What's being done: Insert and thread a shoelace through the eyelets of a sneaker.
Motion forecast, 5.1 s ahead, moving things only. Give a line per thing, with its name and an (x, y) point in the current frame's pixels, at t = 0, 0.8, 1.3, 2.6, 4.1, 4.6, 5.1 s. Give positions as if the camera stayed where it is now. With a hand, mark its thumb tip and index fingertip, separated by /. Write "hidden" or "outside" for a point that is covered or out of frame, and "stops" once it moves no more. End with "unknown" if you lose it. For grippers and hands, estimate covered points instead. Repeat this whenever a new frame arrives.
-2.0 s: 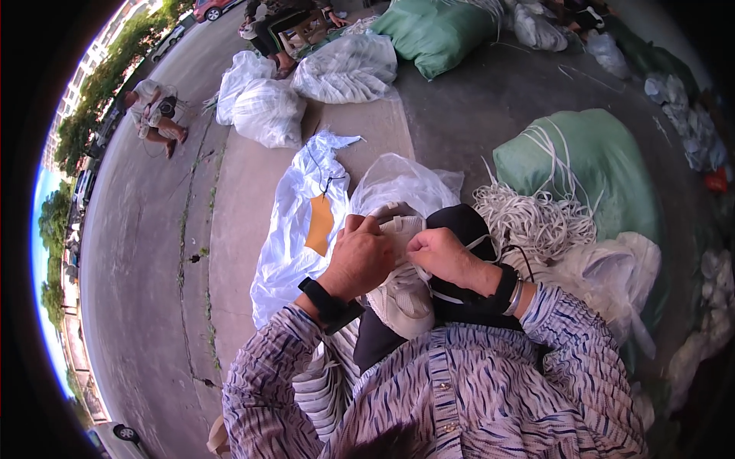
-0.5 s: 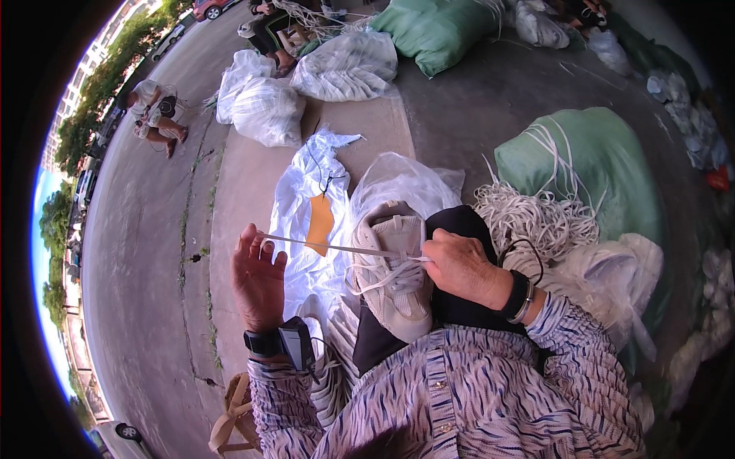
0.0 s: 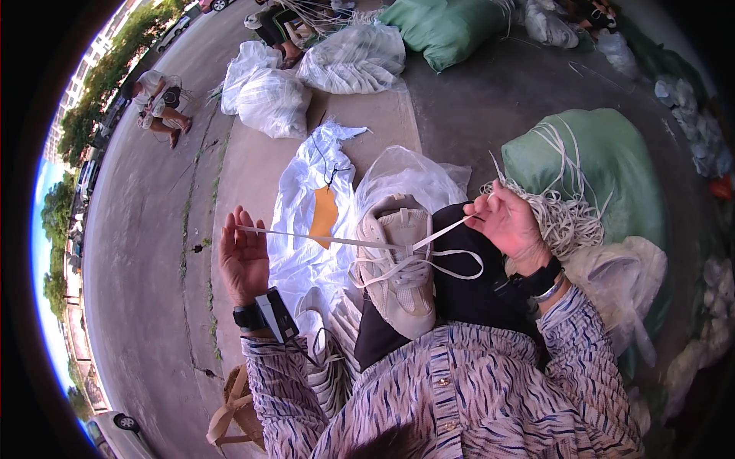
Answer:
white shoelace: (402, 250) (415, 254) (411, 252) (405, 252) (408, 261) stops
left hand: (220, 236)/(226, 221) (395, 266)/(391, 253) (382, 261)/(369, 249) (346, 248)/(349, 225) (389, 248)/(383, 248) (393, 259)/(391, 250) (393, 257)/(393, 248)
right hand: (506, 185)/(508, 212) (447, 248)/(443, 235) (472, 220)/(473, 213) (433, 246)/(434, 228) (433, 252)/(439, 257) (430, 255)/(425, 240) (421, 244)/(421, 240)

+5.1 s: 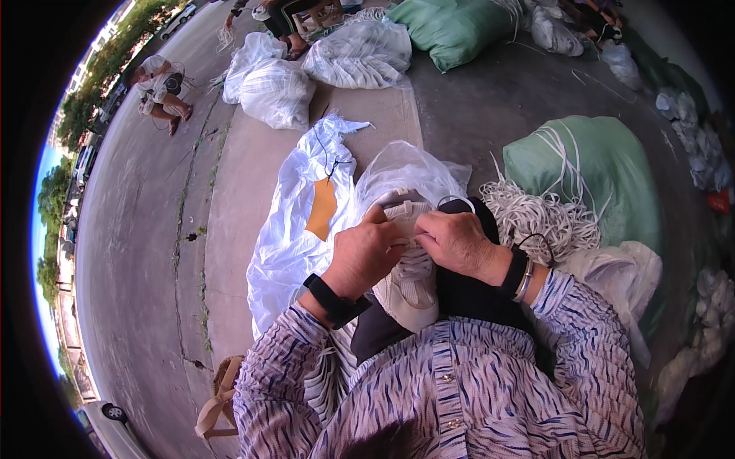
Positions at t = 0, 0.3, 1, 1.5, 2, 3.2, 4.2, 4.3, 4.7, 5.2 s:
white shoelace: (413, 255) (413, 253) (421, 247) (419, 255) (427, 243) (415, 245) (408, 249) stops
left hand: (398, 247)/(398, 238) (397, 239)/(391, 234) (399, 237)/(388, 234) (402, 235)/(390, 235) (405, 251)/(394, 250) (345, 240)/(344, 219) (379, 252)/(379, 259) (382, 249)/(386, 259) (386, 242)/(379, 235) (380, 253)/(385, 235)
right hand: (425, 236)/(425, 232) (421, 233)/(430, 232) (450, 230)/(457, 227) (423, 231)/(428, 228) (497, 233)/(494, 240) (479, 221)/(471, 206) (442, 235)/(444, 235) (446, 237)/(444, 236) (442, 231)/(439, 227) (434, 242)/(433, 238)

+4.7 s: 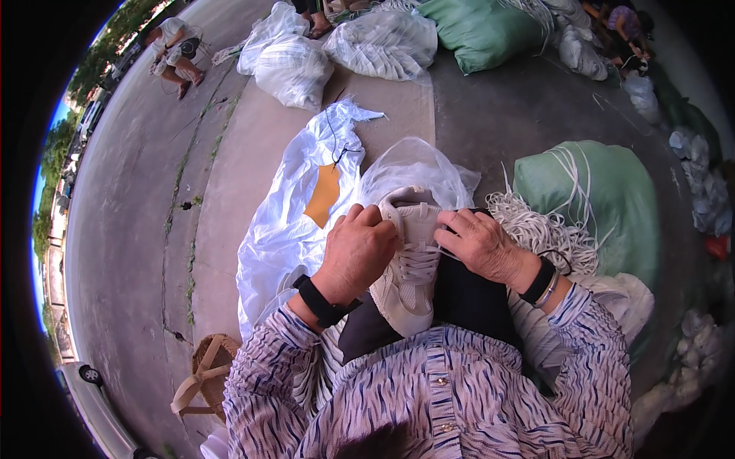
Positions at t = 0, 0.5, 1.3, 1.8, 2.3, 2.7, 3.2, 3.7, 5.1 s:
white sneaker: (408, 264) (404, 267) (410, 279) (410, 284) (406, 263) (401, 273) (411, 266) (405, 264) (394, 258)
white shoelace: (418, 254) (417, 255) (443, 255) (491, 217) (427, 247) (406, 265) (427, 242) stops
left hand: (393, 243)/(388, 235) (387, 253)/(394, 236) (410, 259)/(418, 253) (428, 267)/(431, 257) (381, 248)/(392, 235) (379, 251)/(378, 230) (400, 253)/(397, 242) (398, 249)/(398, 243) (189, 208)/(197, 203)
right hand: (453, 240)/(450, 235) (442, 249)/(442, 245) (458, 230)/(462, 226) (616, 110)/(598, 98) (527, 184)/(520, 176) (394, 241)/(389, 238) (445, 193)/(446, 192) (459, 212)/(452, 219) (596, 201)/(594, 212)

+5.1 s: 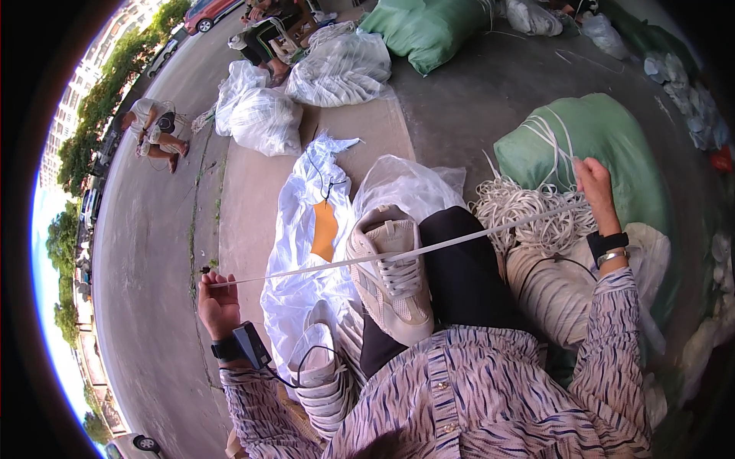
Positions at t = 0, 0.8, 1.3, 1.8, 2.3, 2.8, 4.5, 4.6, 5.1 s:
white shoelace: (399, 256) (400, 264) (396, 264) (397, 266) (395, 267) (401, 278) (386, 257) (388, 257) (392, 263)
left hand: (199, 277)/(205, 271) (369, 274)/(371, 277) (366, 270)/(374, 275) (361, 262)/(371, 272) (368, 263)/(366, 245) (378, 267)/(391, 254) (348, 233)/(356, 230) (358, 244)/(363, 240) (370, 296)/(363, 288)
right hand: (573, 161)/(575, 173) (430, 249)/(432, 247) (423, 245)/(426, 243) (431, 247)/(428, 246) (424, 240)/(421, 237) (424, 248)/(418, 245) (499, 125)/(489, 129) (495, 127)/(486, 131) (478, 140)/(470, 142)

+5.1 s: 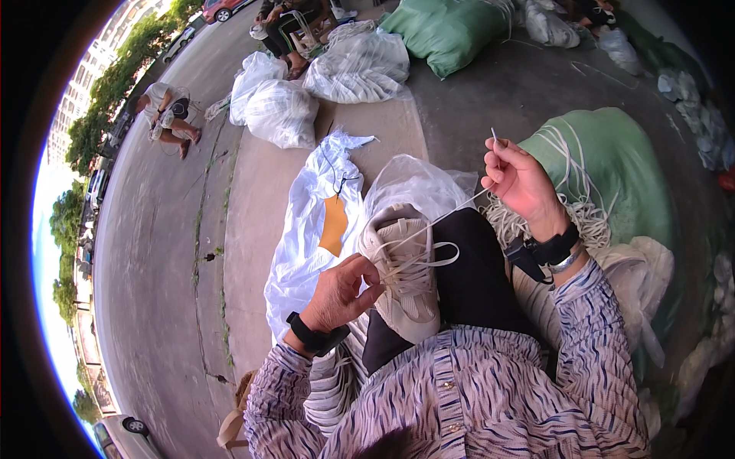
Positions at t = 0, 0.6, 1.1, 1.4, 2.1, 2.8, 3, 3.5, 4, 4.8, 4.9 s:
left hand: (381, 290)/(375, 281) (355, 273)/(363, 277) (284, 265)/(286, 241) (258, 261)/(273, 259) (379, 260)/(373, 254) (259, 223)/(279, 217) (302, 224)/(318, 215) (353, 246)/(353, 229) (368, 248)/(376, 255) (377, 252)/(370, 255) (377, 254)/(370, 255)
right hand: (498, 142)/(490, 144) (471, 175)/(469, 177) (444, 236)/(444, 233) (442, 239)/(445, 240) (439, 234)/(442, 234) (439, 235)/(428, 231) (438, 237)/(431, 234) (424, 230)/(426, 227) (439, 250)/(447, 244) (398, 244)/(392, 238) (399, 244)/(391, 238)

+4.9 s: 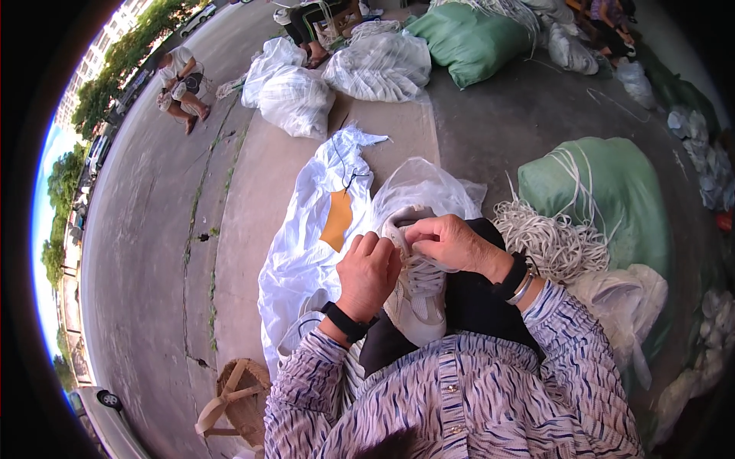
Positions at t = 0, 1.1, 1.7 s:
white shoelace: (423, 271) (425, 256) (412, 260)
left hand: (393, 252)/(386, 253) (387, 241)/(396, 258) (351, 241)/(368, 255)
right hand: (416, 245)/(409, 238) (464, 208)/(467, 206) (449, 240)/(437, 223)

